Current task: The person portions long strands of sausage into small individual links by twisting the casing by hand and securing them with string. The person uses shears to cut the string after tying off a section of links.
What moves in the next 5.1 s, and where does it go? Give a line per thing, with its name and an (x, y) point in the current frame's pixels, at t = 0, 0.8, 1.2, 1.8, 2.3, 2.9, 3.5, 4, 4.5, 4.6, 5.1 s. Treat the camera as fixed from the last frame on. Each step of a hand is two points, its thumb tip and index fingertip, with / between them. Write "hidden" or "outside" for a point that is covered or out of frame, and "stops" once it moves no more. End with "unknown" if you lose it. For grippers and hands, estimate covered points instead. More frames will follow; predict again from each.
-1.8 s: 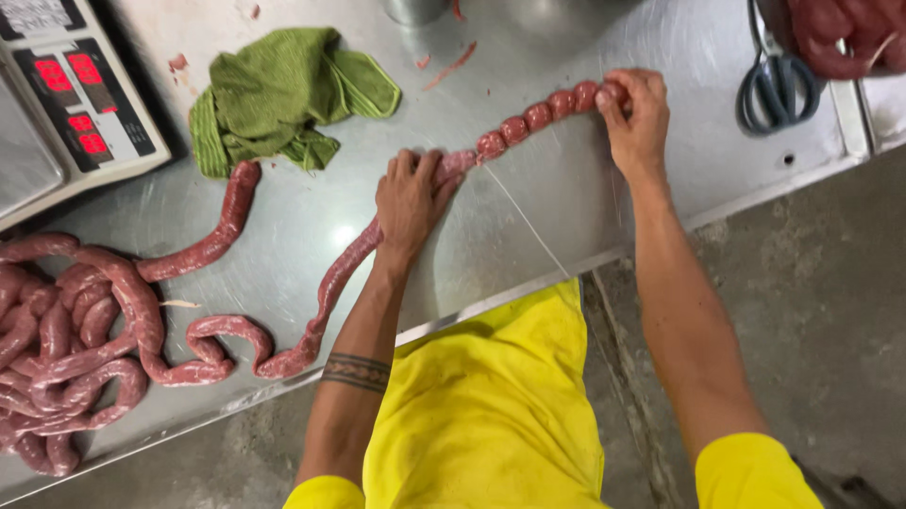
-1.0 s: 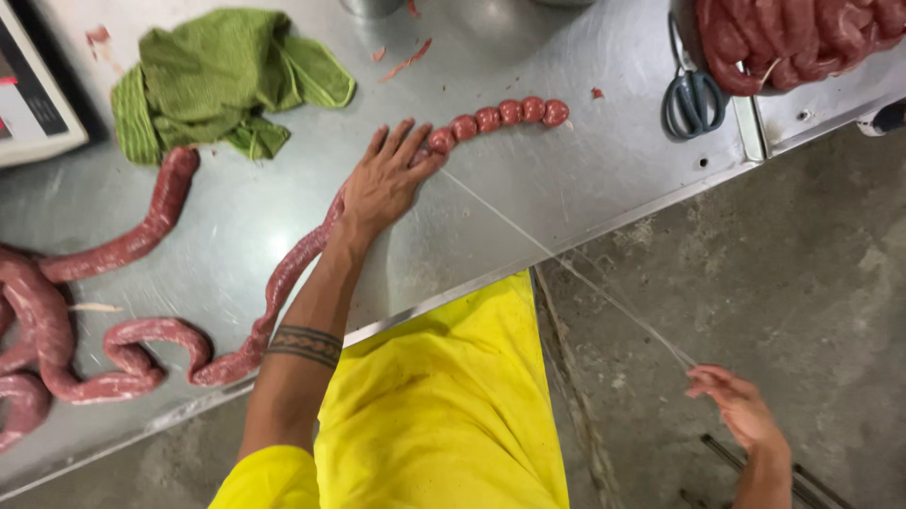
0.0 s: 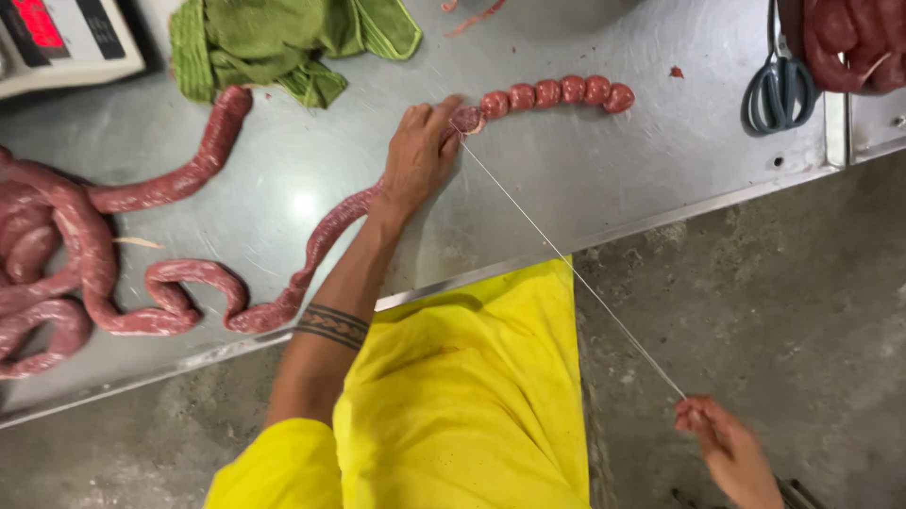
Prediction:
long sausage strand with small links: (442, 130) (447, 131) (434, 130) (426, 146) (404, 127) (410, 136) (406, 118) (410, 138) (374, 141) (368, 138) (377, 159)
thin white string: (569, 263) (577, 211) (554, 299) (551, 173) (554, 255) (547, 159) (565, 255) (548, 174) (493, 245) (533, 256) (559, 176)
left hand: (456, 135)/(468, 112) (442, 144)/(426, 100) (429, 159)/(457, 138) (422, 162)/(410, 109) (401, 143)/(395, 118) (393, 170)/(366, 111) (388, 162)/(384, 129) (377, 195)/(348, 137) (351, 176)/(337, 159) (351, 177)/(345, 155) (360, 226)/(333, 180)
right hand: (685, 412)/(669, 401) (453, 191)/(452, 130) (703, 446)/(687, 435) (656, 87)/(664, 86) (709, 381)/(693, 387) (682, 74)/(688, 56) (737, 412)/(711, 399) (709, 100)/(711, 106) (629, 344)/(616, 328) (733, 380)/(713, 367) (762, 172)/(788, 146)

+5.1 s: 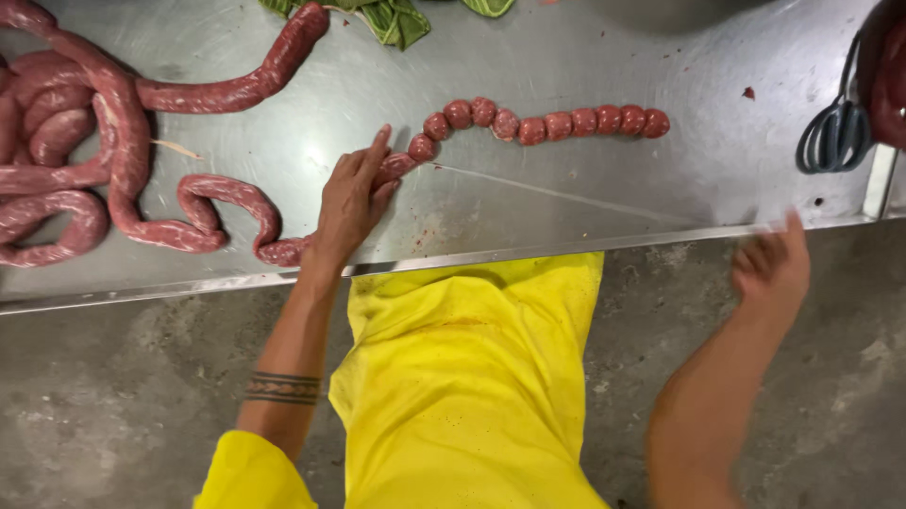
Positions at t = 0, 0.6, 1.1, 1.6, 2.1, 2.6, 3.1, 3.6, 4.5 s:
long sausage strand with small links: (436, 127) (432, 127) (422, 118) (475, 77) (485, 99) (474, 102) (470, 104) (469, 116) (465, 118)
thin white string: (580, 199) (504, 258) (502, 239) (556, 251) (630, 190) (513, 245) (567, 225) (404, 186) (546, 163)
left hand: (397, 187)/(390, 133) (388, 168)/(377, 142) (388, 169)/(384, 142) (414, 114)/(407, 117) (433, 140)/(422, 147) (414, 134)/(409, 139) (412, 137)/(400, 141) (411, 149)/(407, 148) (398, 134)/(394, 102)
right hand: (767, 245)/(791, 229) (652, 392)/(642, 378) (672, 253)/(702, 233) (620, 301)/(660, 284) (768, 216)/(799, 192) (599, 353)/(593, 318) (753, 346)/(795, 335) (441, 279)/(434, 209) (600, 131)/(626, 113)

